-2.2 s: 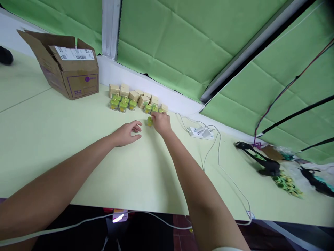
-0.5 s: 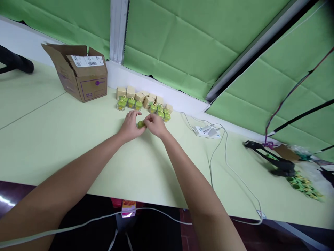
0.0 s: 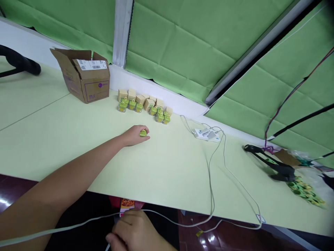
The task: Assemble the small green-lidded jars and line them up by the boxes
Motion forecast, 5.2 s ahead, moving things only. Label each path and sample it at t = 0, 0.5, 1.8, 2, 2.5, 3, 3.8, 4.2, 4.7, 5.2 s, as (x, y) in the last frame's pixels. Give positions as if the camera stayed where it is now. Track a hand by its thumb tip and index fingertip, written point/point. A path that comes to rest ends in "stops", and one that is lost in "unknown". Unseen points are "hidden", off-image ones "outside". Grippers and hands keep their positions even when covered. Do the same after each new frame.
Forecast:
green jar lid: (143, 132) (145, 137) (147, 133) (150, 132) (152, 134) (150, 140) (149, 141) (149, 142) (144, 135) hidden
clear jar body: (144, 136) (145, 141) (160, 133) stops
small white jar insert: hidden hidden (151, 136) (154, 135) (153, 138) (153, 139) (153, 139) (154, 140) (161, 133) (161, 133)
left hand: (150, 137)/(148, 135) (153, 134)/(152, 139) (152, 122)/(154, 129) (154, 123)/(157, 132) (154, 135)/(157, 133) (151, 137)/(159, 138) (153, 137)/(158, 136) (152, 137)/(159, 138) (151, 128)/(149, 132) (157, 137)/(160, 128)
right hand: (112, 236)/(121, 240) (153, 155)/(159, 163) (149, 138)/(150, 134) (151, 137)/(153, 132) (152, 140)/(152, 134) (154, 143)/(152, 136) (151, 142)/(151, 136) (151, 142)/(151, 137) (165, 131)/(161, 131) (165, 132)/(161, 130)

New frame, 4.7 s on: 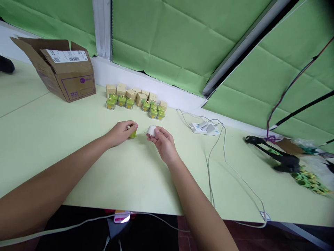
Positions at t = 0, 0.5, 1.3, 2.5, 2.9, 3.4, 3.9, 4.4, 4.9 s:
green jar lid: (133, 134) hidden hidden hidden (124, 131) stops
small white jar insert: (151, 130) (150, 131) (148, 131) (140, 129) (143, 138) (144, 143) (143, 143) (143, 140) (143, 138)
left hand: (140, 126)/(139, 130) (146, 136)/(149, 125) (148, 135)/(152, 128) (144, 133)/(147, 126) (147, 142)/(151, 134) (147, 147)/(151, 140) (147, 148)/(150, 139) (148, 145)/(151, 137) (148, 142)/(152, 138)
right hand: (154, 129)/(151, 128) (153, 130)/(150, 128) (151, 132)/(146, 127) (155, 156)/(149, 164) (127, 209)/(124, 201) (119, 200)/(118, 193) (125, 202)/(121, 196) (175, 131)/(169, 129) (148, 135)/(150, 135)

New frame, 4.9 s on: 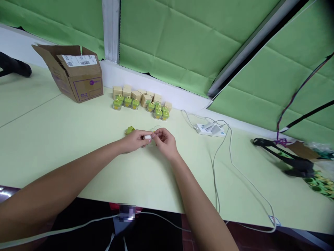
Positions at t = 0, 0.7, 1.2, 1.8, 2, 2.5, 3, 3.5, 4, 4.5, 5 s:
left hand: (153, 141)/(157, 137) (153, 140)/(157, 135) (153, 141)/(157, 137) (153, 142)/(157, 139) (152, 142)/(156, 139) (152, 140)/(156, 136) (152, 141)/(157, 137) (153, 143)/(156, 140) (152, 145)/(155, 144) (150, 147)/(150, 149) (150, 144)/(153, 143)
right hand: (153, 134)/(155, 135) (152, 140)/(148, 138) (151, 140)/(148, 139) (152, 142)/(148, 142) (152, 143)/(147, 142) (149, 141)/(148, 138) (149, 141)/(148, 139) (149, 144)/(148, 142) (150, 147)/(148, 145) (152, 149)/(148, 148) (152, 146)/(148, 140)

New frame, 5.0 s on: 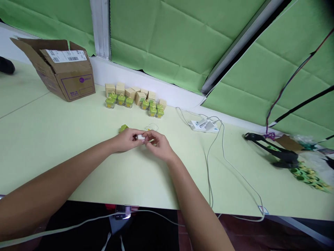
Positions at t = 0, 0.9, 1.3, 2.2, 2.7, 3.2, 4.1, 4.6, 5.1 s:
left hand: (145, 143)/(148, 141) (143, 144)/(148, 132) (144, 143)/(149, 133) (146, 144)/(149, 138) (144, 146)/(147, 143) (145, 146)/(149, 140) (146, 145)/(148, 143) (148, 141)/(150, 131) (151, 141)/(153, 130)
right hand: (146, 144)/(143, 139) (146, 140)/(142, 140) (147, 137)/(145, 138) (150, 136)/(148, 136) (147, 140)/(144, 141) (149, 136)/(146, 137) (150, 133)/(149, 136) (143, 135)/(148, 137) (146, 133)/(147, 133)

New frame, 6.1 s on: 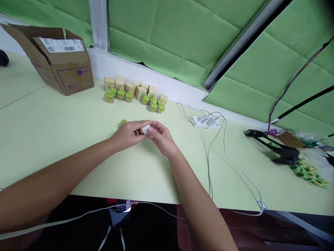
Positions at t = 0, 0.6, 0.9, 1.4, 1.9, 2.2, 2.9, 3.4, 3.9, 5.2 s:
green jar lid: (123, 123) (123, 123) (123, 123) (123, 123) (123, 123) (123, 123) (123, 123) (129, 125) (131, 127) (137, 128)
small white jar insert: (146, 129) (146, 129) (147, 131) (150, 135) (147, 128) (147, 128) (157, 124) (166, 122) (149, 130) (148, 131)
left hand: (148, 135)/(155, 124) (150, 136)/(153, 124) (153, 141)/(156, 121) (155, 148)/(159, 124) (149, 134)/(155, 123) (148, 133)/(154, 123) (134, 114)/(134, 109) (130, 131)/(134, 119) (136, 132)/(137, 124) (141, 135)/(141, 129)
right hand: (148, 128)/(146, 125) (148, 128)/(146, 124) (151, 131)/(145, 127) (155, 133)/(145, 130) (152, 122)/(147, 124) (152, 122)/(147, 124) (157, 118)/(160, 121) (165, 121)/(168, 118) (146, 132)/(147, 127) (147, 133)/(146, 126)

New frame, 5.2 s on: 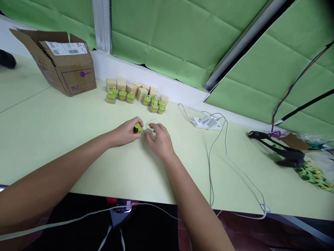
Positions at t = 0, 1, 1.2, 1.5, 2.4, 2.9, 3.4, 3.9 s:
green jar lid: (138, 128) (141, 130) (140, 131) (140, 132) (140, 136) (139, 132) (135, 126) (136, 128)
left hand: (142, 135)/(142, 129) (142, 137)/(144, 132) (142, 139)/(145, 132) (142, 140)/(145, 133) (143, 143)/(143, 141) (143, 138)/(144, 134) (142, 132)/(138, 125) (143, 134)/(138, 128)
right hand: (147, 133)/(147, 127) (142, 134)/(143, 131) (144, 135)/(139, 131) (144, 135)/(139, 135) (145, 137)/(145, 138) (148, 135)/(150, 134) (153, 128)/(153, 126) (154, 131)/(152, 131)

